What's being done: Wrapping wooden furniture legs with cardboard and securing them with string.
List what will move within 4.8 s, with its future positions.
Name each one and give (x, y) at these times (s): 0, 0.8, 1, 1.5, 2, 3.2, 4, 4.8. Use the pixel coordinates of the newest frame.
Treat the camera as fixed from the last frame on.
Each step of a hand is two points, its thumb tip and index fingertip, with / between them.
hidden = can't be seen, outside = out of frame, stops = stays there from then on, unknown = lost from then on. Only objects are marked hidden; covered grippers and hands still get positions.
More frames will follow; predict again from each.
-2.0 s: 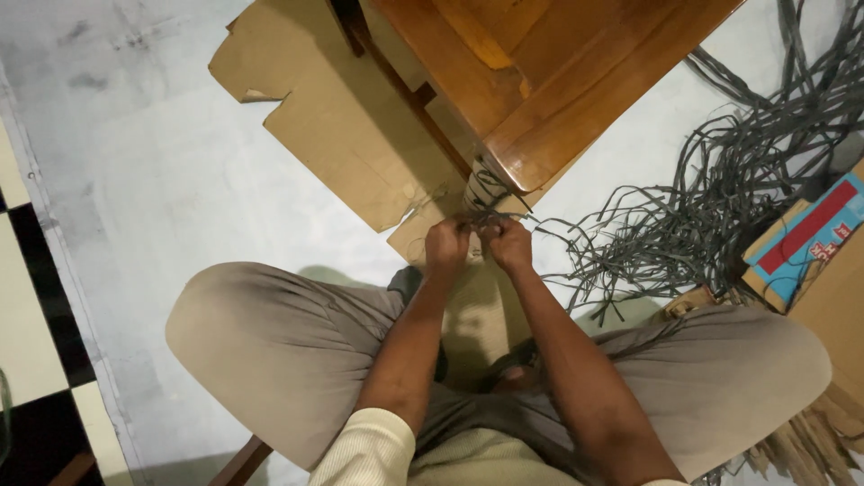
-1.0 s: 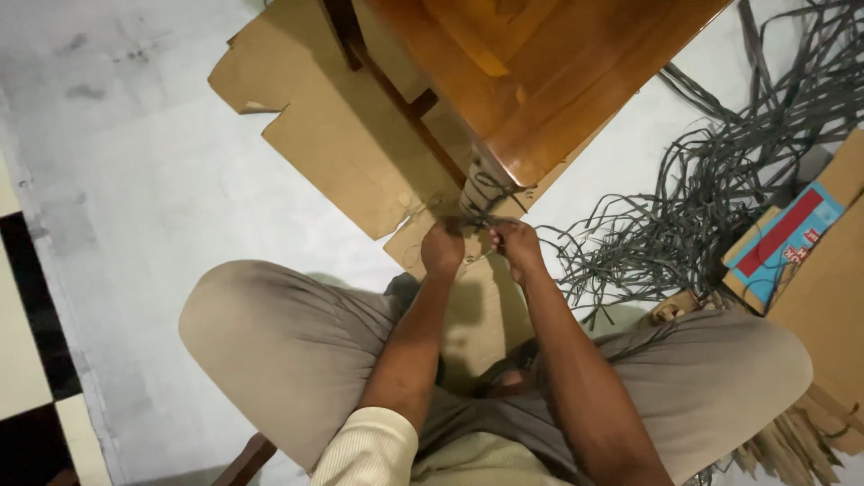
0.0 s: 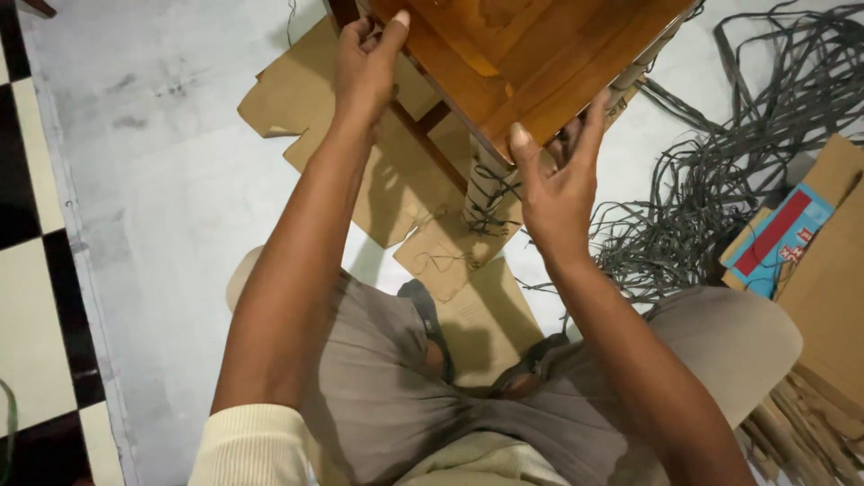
glossy wooden chair: (520, 40) outside outside outside outside (585, 29) stops
large torn cardboard sheet: (398, 155) (423, 127) (425, 129) (439, 130) (451, 138) (445, 201) stops
left hand: (398, 21)/(379, 22) outside outside outside outside (486, 110)/(474, 115) (571, 292)/(569, 286) (623, 367)/(622, 369)
right hand: (518, 136)/(605, 92) (580, 97)/(653, 39) (609, 86)/(674, 25) (701, 28)/outside (714, 21)/outside (731, 111)/(734, 90) (590, 307)/(588, 296) (677, 400)/(673, 391)

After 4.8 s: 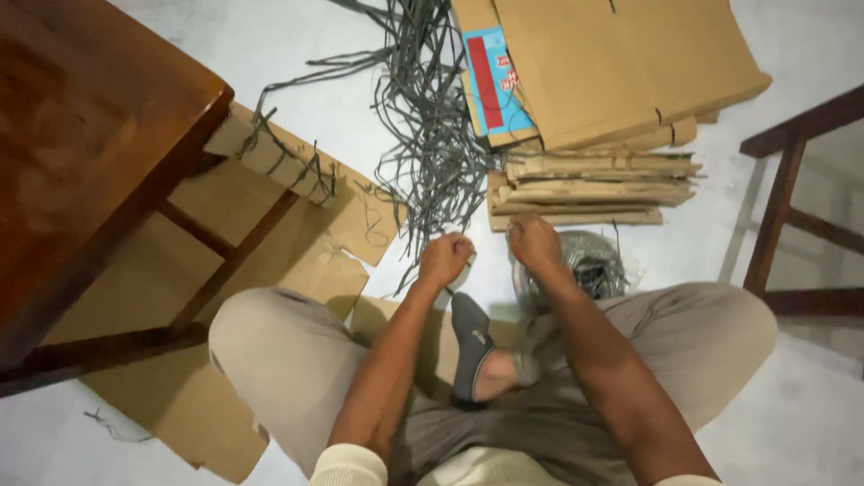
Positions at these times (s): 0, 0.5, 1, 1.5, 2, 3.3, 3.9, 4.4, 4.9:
folded cardboard strip: hidden hidden (622, 167) (623, 171) (627, 175) (611, 157) (554, 175) (526, 172) (501, 179)
left hand: (465, 248)/(470, 249) (459, 247)/(466, 247) (453, 253)/(458, 252) (451, 255)/(456, 255) (449, 256)/(454, 254) (458, 242)/(460, 239) (468, 238)/(468, 220) (475, 208)/(465, 188) (443, 203)/(437, 195)
right hand: (515, 228)/(512, 224) (532, 208)/(534, 187) (540, 210)/(547, 187) (546, 200)/(546, 183) (559, 192)/(558, 176) (518, 189)/(514, 177) (457, 213)/(452, 206) (482, 196)/(475, 192) (536, 166)/(526, 177)

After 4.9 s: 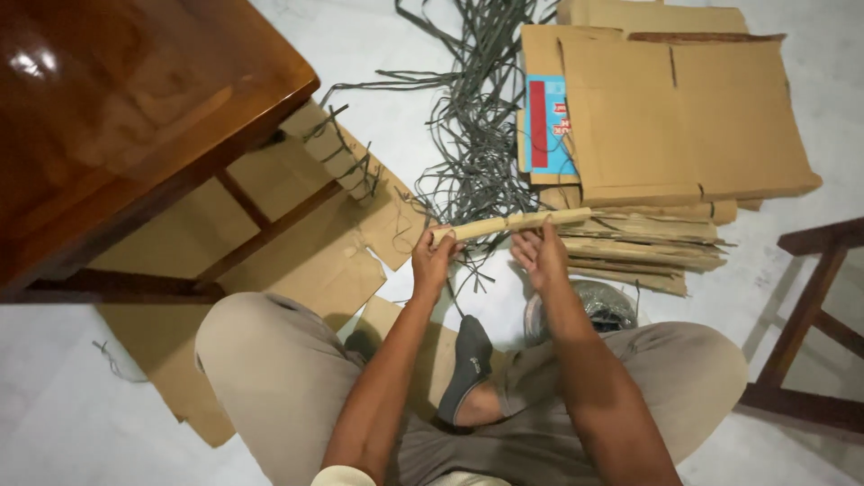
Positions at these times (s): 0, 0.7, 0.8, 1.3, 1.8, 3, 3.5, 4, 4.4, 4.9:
folded cardboard strip: (513, 223) (398, 230) (371, 234) (269, 250) (243, 245) (241, 236) (240, 236) (249, 233) (254, 233) (265, 251)
left hand: (451, 234)/(448, 225) (336, 271)/(319, 269) (305, 275)/(302, 279) (206, 300)/(205, 294) (173, 296)/(162, 294) (199, 292)/(192, 299) (201, 298)/(213, 304) (215, 270)/(201, 267) (222, 269)/(212, 266) (247, 282)/(231, 281)
right hand: (549, 218)/(539, 226) (434, 206)/(435, 214) (421, 199)/(423, 212) (347, 207)/(352, 203) (321, 224)/(338, 213) (309, 211)/(312, 205) (292, 225)/(290, 204) (302, 216)/(292, 193) (303, 217)/(289, 196) (307, 239)/(321, 231)

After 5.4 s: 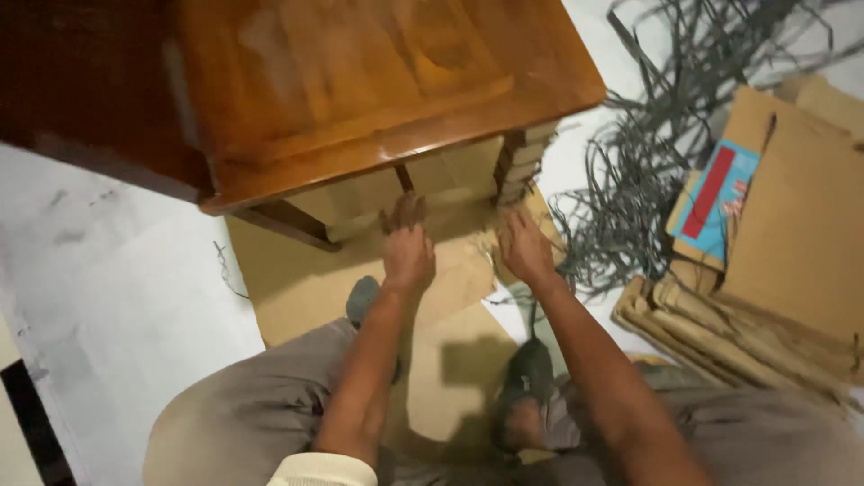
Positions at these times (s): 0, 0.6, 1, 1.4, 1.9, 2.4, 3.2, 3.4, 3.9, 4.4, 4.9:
folded cardboard strip: (408, 212) (422, 210) (422, 210) (422, 210) (422, 210) (422, 210) (424, 208) (424, 208) (416, 210) (419, 226) (418, 240)
dark string piece: hidden hidden (568, 284) (601, 266) (583, 234) (533, 200) (520, 196) (524, 211) (490, 222) (495, 225) (502, 230)
left hand: (429, 241)/(419, 241) (508, 303)/(520, 300) (510, 301)/(520, 299) (513, 290)/(524, 288) (574, 240)/(574, 229) (515, 188)/(512, 186) (499, 184)/(496, 172) (495, 200)/(501, 177) (473, 191)/(477, 185) (496, 206)/(490, 212) (472, 210)/(481, 198)
right hand: (501, 234)/(504, 216) (573, 294)/(584, 278) (569, 296)/(566, 279) (618, 259)/(618, 257) (601, 222)/(599, 223) (578, 211)/(553, 223) (541, 202)/(548, 201) (558, 233)/(566, 241) (512, 230)/(504, 230) (506, 214)/(501, 213) (512, 220)/(503, 219)

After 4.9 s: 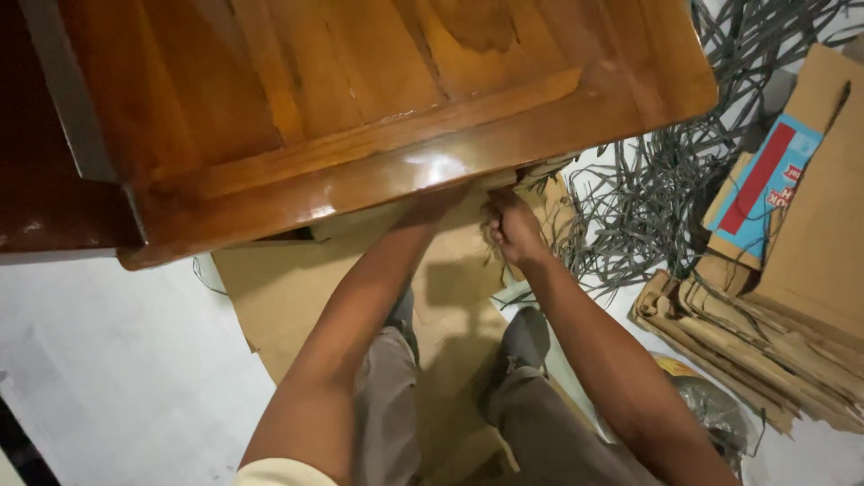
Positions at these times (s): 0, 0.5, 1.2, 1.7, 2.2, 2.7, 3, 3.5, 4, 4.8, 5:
folded cardboard strip: (398, 212) (408, 205) (414, 211) (410, 214) (418, 213) (425, 209) stops
dark string piece: (489, 203) (494, 197) (502, 191) (487, 187) (491, 199) (486, 192) (489, 189) (493, 192) (493, 193) (501, 192) (500, 192)
left hand: (456, 177)/(465, 163) (489, 171)/(486, 171) (500, 177)/(485, 186) (489, 196)/(489, 190) (488, 182)/(480, 190) (481, 166)/(468, 185) (467, 182)/(476, 165) (472, 177)/(481, 162) (490, 192)/(475, 195) (497, 181)/(487, 194) (492, 185)/(487, 181)
right hand: (498, 198)/(489, 196) (500, 212)/(493, 219) (515, 200)/(503, 192) (496, 163)/(493, 168) (518, 203)/(501, 206) (489, 217)/(486, 197) (490, 197)/(487, 194) (511, 201)/(505, 197) (505, 210)/(498, 204) (508, 212)/(506, 196) (509, 206)/(507, 213)

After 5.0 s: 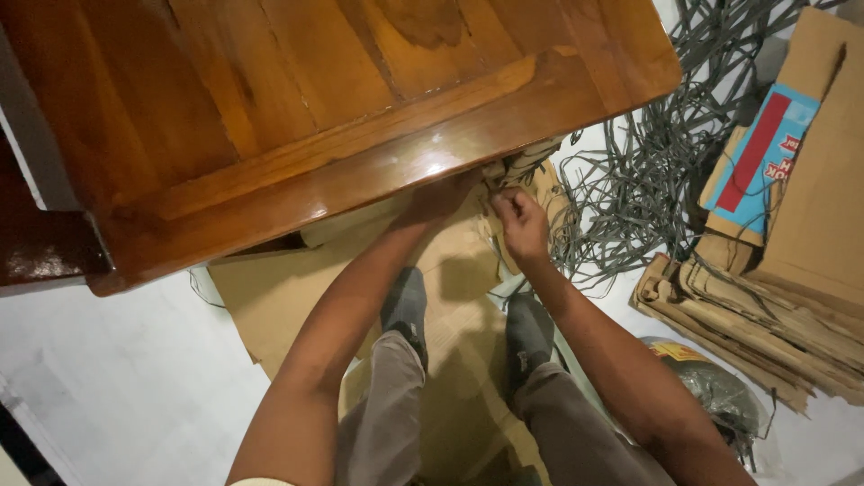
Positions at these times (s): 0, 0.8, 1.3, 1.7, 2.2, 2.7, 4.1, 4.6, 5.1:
right hand: (494, 199)/(492, 206) (503, 187)/(503, 193) (498, 184)/(493, 173) (491, 189)/(486, 177) (490, 191)/(487, 175) (507, 195)/(497, 195) (495, 194)/(492, 175) stops

